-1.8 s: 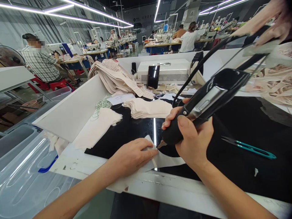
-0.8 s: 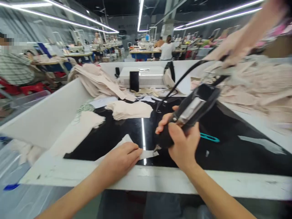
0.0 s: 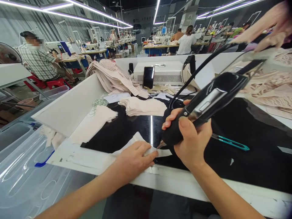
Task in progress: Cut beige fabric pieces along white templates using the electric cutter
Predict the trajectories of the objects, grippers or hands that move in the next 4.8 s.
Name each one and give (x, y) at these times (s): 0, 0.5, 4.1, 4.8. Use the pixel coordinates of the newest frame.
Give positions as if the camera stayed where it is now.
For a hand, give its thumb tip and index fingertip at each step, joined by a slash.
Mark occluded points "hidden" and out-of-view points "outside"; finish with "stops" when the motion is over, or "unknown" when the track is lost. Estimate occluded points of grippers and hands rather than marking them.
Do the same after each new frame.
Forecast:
black electric cutter: (204, 108) (195, 106) hidden hidden
beige fabric piece: (141, 147) (142, 147) (145, 108) (143, 107)
beige fabric piece: (94, 123) (94, 123) (94, 123) (101, 122)
left hand: (153, 159)/(156, 153) (153, 161)/(157, 152) (132, 99)/(131, 102) (107, 114)/(104, 114)
right hand: (176, 115)/(185, 105) (170, 113)/(178, 108) (157, 103)/(157, 101) (136, 128)/(135, 130)

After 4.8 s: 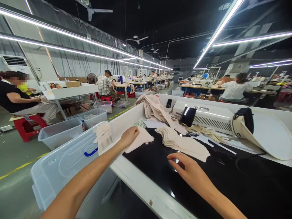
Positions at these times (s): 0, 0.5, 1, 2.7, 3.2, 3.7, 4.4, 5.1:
black electric cutter: hidden hidden outside outside outside outside (244, 140) (243, 140)
beige fabric piece: (140, 139) (140, 138) (159, 165) (173, 180) (175, 183) (183, 193) (182, 196) (181, 197)
left hand: (142, 134)/(139, 133) (143, 133)/(140, 134) (164, 150)/(156, 161) (159, 176)/(151, 176) (176, 189)/(175, 187) (185, 199)/(185, 198) (189, 183)/(188, 181) (187, 183)/(188, 178)
right hand: (171, 160)/(167, 161) (160, 167)/(160, 170) (167, 160)/(164, 166) (186, 188)/(184, 191) unknown

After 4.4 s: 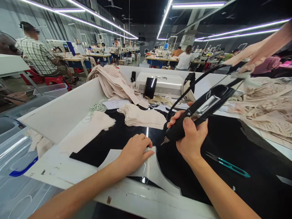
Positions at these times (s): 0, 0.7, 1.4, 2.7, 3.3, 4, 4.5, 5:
black electric cutter: (198, 113) (196, 112) (200, 112) (201, 108) (196, 113) (194, 113) (191, 112) (186, 114)
left hand: (151, 152)/(150, 150) (149, 152)/(150, 147) (149, 151)/(150, 150) (148, 151)/(150, 148) (149, 152)/(150, 148) (154, 162)/(153, 164) stops
right hand: (182, 115)/(186, 111) (180, 116)/(181, 111) (181, 116)/(181, 111) (182, 113)/(181, 111) (177, 118)/(178, 111) stops

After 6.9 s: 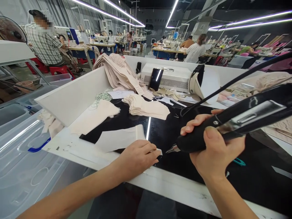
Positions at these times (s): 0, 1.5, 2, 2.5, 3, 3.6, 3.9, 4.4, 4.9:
black electric cutter: (235, 122) (220, 116) (216, 115) (226, 120) (225, 122) (207, 112) (204, 113) (216, 115) (216, 117)
left hand: (158, 158)/(159, 154) (159, 159)/(159, 150) (159, 160)/(159, 150) (159, 160)/(158, 150) (150, 156)/(150, 151) stops
right hand: (197, 123)/(213, 114) (188, 118)/(201, 112) (184, 118)/(199, 112) (187, 122)/(202, 116) (189, 124)/(205, 116) (176, 116)/(191, 108) (174, 116)/(190, 110) (182, 119)/(198, 111) (183, 120)/(197, 112)

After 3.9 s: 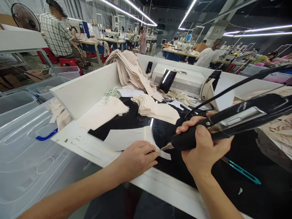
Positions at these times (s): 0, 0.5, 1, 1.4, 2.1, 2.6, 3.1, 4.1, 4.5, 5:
black electric cutter: (229, 123) (243, 128) (245, 130) (239, 129) (242, 126) (231, 116) (214, 114) (209, 119) (210, 119) (211, 123)
beige fabric piece: (138, 137) (138, 137) (137, 137) (137, 137) (144, 137) (141, 162) (137, 158) stops
left hand: (160, 161)/(159, 156) (159, 161)/(158, 155) (157, 161)/(158, 154) (158, 161)/(158, 154) (144, 145)/(148, 144) (150, 146)/(154, 146) (150, 150)/(157, 138) (152, 152)/(158, 141) stops
right hand: (192, 123)/(209, 118) (201, 127)/(218, 120) (203, 128)/(218, 121) (200, 127)/(217, 121) (208, 123)/(222, 120) (207, 112)/(214, 111) (192, 111)/(201, 111) (184, 119)/(193, 117) (184, 118)/(196, 117) (183, 122)/(194, 119)

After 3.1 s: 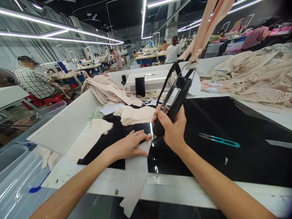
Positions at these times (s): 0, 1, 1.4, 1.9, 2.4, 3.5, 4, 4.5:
black electric cutter: (171, 106) (168, 112) (169, 112) (170, 115) (175, 112) (181, 115) (184, 120) (180, 124)
beige fabric piece: (136, 170) (137, 171) (137, 170) (137, 171) (137, 171) (137, 155) (137, 156) (137, 158)
left hand: (147, 156)/(150, 142) (148, 157)/(151, 144) (149, 158)/(150, 145) (149, 159)/(151, 145) (144, 151)/(144, 145) (136, 141)/(144, 141) (136, 144)/(142, 143) (136, 146)/(143, 143)
right hand: (155, 111)/(163, 107) (152, 119)/(159, 114) (152, 118)/(161, 114) (151, 123)/(159, 116) (154, 119)/(164, 113) (159, 125)/(168, 113) (163, 128)/(173, 115) (164, 127)/(177, 115)

